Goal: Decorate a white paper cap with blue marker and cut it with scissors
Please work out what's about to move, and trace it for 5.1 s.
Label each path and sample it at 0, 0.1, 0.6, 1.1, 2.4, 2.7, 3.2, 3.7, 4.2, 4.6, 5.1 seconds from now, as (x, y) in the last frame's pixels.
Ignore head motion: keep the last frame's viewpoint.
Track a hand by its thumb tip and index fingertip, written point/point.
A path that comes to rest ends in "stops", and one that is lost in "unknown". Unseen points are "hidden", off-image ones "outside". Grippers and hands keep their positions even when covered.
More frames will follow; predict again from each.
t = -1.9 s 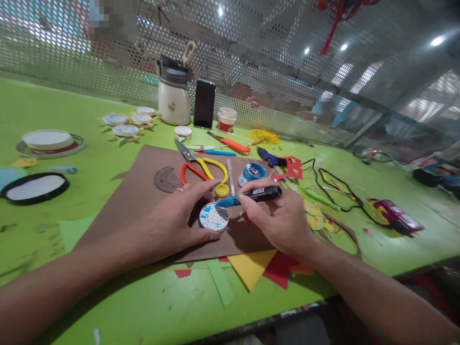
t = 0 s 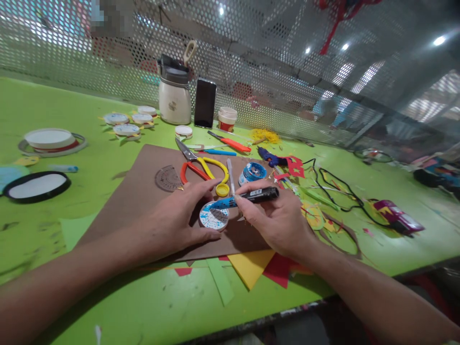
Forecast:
black marker with blue tip: (245, 198) (243, 200) (252, 193) (248, 196) (251, 195) (249, 196) (254, 193) (251, 194) (247, 196) (248, 195) (251, 195)
left hand: (221, 230)/(222, 183) (221, 231)/(222, 183) (222, 230)/(222, 184) (221, 231)/(223, 184) (219, 231)/(222, 184) (221, 230)/(223, 184) (221, 234)/(223, 184) (220, 227)/(223, 182) (220, 229)/(223, 183) (221, 229)/(223, 186) (221, 232)/(224, 194)
right hand: (235, 202)/(235, 197) (234, 202)/(234, 199) (243, 196)/(241, 193) (237, 198)/(237, 194) (243, 196)/(242, 195) (240, 197)/(240, 195) (244, 193)/(244, 192) (242, 197)/(241, 192) (238, 198)/(237, 194) (238, 199)/(238, 195) (241, 197)/(240, 194)

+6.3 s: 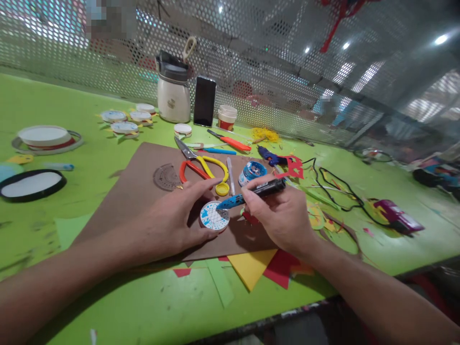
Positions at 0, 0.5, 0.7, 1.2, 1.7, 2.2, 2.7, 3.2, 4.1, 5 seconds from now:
white paper cap with blue pattern: (215, 216) (215, 216) (215, 216) (215, 216) (214, 216) (214, 216) (214, 214) (213, 214) (208, 212) (201, 210)
black marker with blue tip: (251, 195) (248, 196) (250, 193) (255, 191) (244, 196) (242, 198) (262, 189) (282, 176) (298, 154) (286, 153)
left hand: (220, 227)/(225, 187) (219, 227)/(224, 187) (219, 227)/(224, 185) (220, 228)/(224, 184) (219, 228)/(221, 182) (219, 229)/(220, 185) (221, 228)/(221, 181) (218, 229)/(217, 180) (216, 227)/(211, 176) (211, 225)/(207, 179)
right hand: (242, 196)/(241, 194) (239, 197)/(239, 195) (242, 192)/(241, 192) (248, 187)/(247, 191) (236, 197)/(234, 194) (235, 201)/(234, 195) (253, 187)/(253, 190) (280, 159)/(277, 173) (303, 131)/(298, 156) (289, 138)/(283, 156)

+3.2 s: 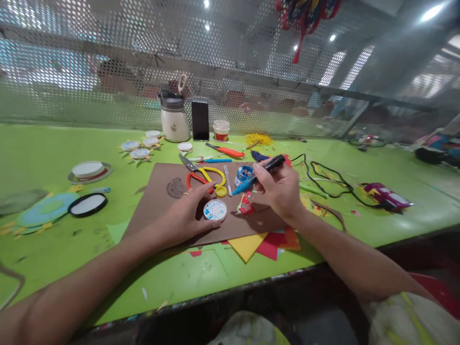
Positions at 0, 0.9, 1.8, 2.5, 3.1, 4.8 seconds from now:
white paper cap with blue pattern: (215, 211) (211, 210) (206, 209) stops
black marker with blue tip: (258, 175) (276, 154) (268, 154) (256, 163) (258, 165) (261, 133)
small blue paint jar: (244, 176) (244, 176) (244, 176) (244, 176) (242, 175) (252, 141)
left hand: (220, 221)/(216, 184) (219, 221)/(211, 182) (215, 220)/(209, 185) (214, 218)/(211, 188) (211, 217)/(208, 185) (204, 221)/(211, 192)
right hand: (253, 164)/(256, 174) (273, 138)/(275, 157) (265, 145)/(265, 158) (243, 163)/(248, 167) (235, 184)/(240, 173) (247, 138)/(247, 137)

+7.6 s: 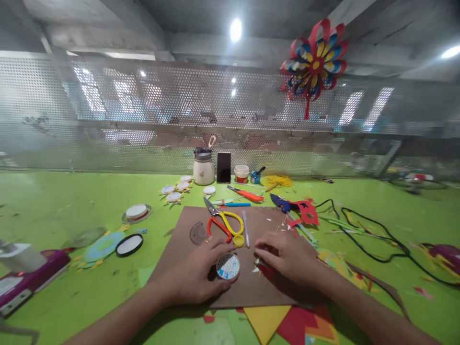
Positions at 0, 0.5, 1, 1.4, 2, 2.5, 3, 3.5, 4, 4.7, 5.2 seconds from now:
left hand: (226, 285)/(237, 250) (226, 286)/(239, 251) (230, 283)/(239, 251) (230, 284)/(240, 256) (228, 286)/(240, 252) (226, 284)/(237, 249) (229, 280)/(239, 248) (230, 279)/(239, 246) (232, 278)/(238, 243) (236, 277)/(236, 232) (233, 281)/(236, 237)
right hand: (259, 251)/(255, 253) (258, 252)/(254, 253) (258, 253)/(255, 254) (258, 253)/(254, 254) (258, 253)/(255, 254) (259, 253)/(255, 254) (263, 242)/(266, 252) (276, 225)/(263, 229) (267, 232)/(262, 224) (267, 234)/(264, 236) (268, 225)/(260, 223)

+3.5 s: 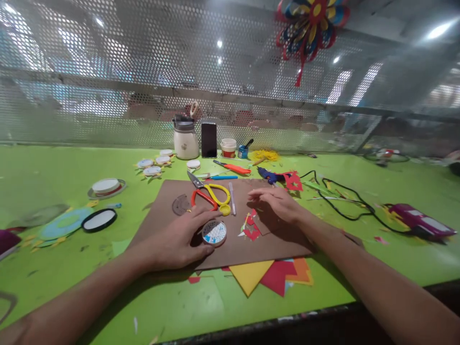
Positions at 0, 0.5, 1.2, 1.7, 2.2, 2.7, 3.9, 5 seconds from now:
white pen: (233, 198) (233, 198) (233, 198) (233, 198) (233, 198) (240, 205) (236, 191) (234, 200)
left hand: (212, 246)/(222, 216) (214, 245)/(221, 214) (219, 243)/(219, 203) (215, 248)/(219, 208) (217, 244)/(221, 206) (218, 244)/(221, 209) (215, 242)/(220, 209) (215, 233)/(217, 209)
right hand: (260, 194)/(247, 199) (251, 202)/(246, 195) (250, 204)/(248, 206) (252, 195)/(245, 195) (237, 195)/(230, 194) (239, 203)/(237, 206) (241, 200)/(234, 197) (242, 205)/(230, 201)

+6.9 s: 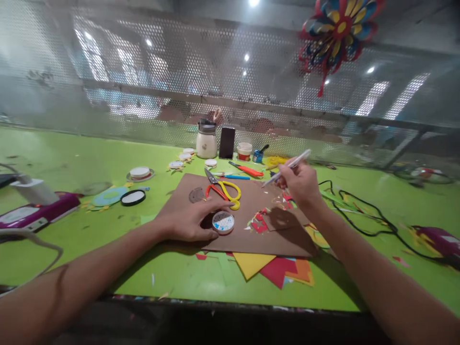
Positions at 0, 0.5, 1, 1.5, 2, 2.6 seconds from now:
white pen: (287, 168) (277, 172) (277, 174) (280, 188) (275, 191) (273, 189)
left hand: (215, 234)/(232, 209) (224, 229)/(228, 197) (224, 229)/(227, 190) (228, 226)/(226, 200) (226, 238)/(229, 202) (224, 231)/(229, 205)
right hand: (278, 165)/(283, 168) (266, 169)/(267, 176) (268, 168)/(266, 176) (258, 187)/(260, 192) (255, 191)/(256, 194) (254, 189)/(252, 191)

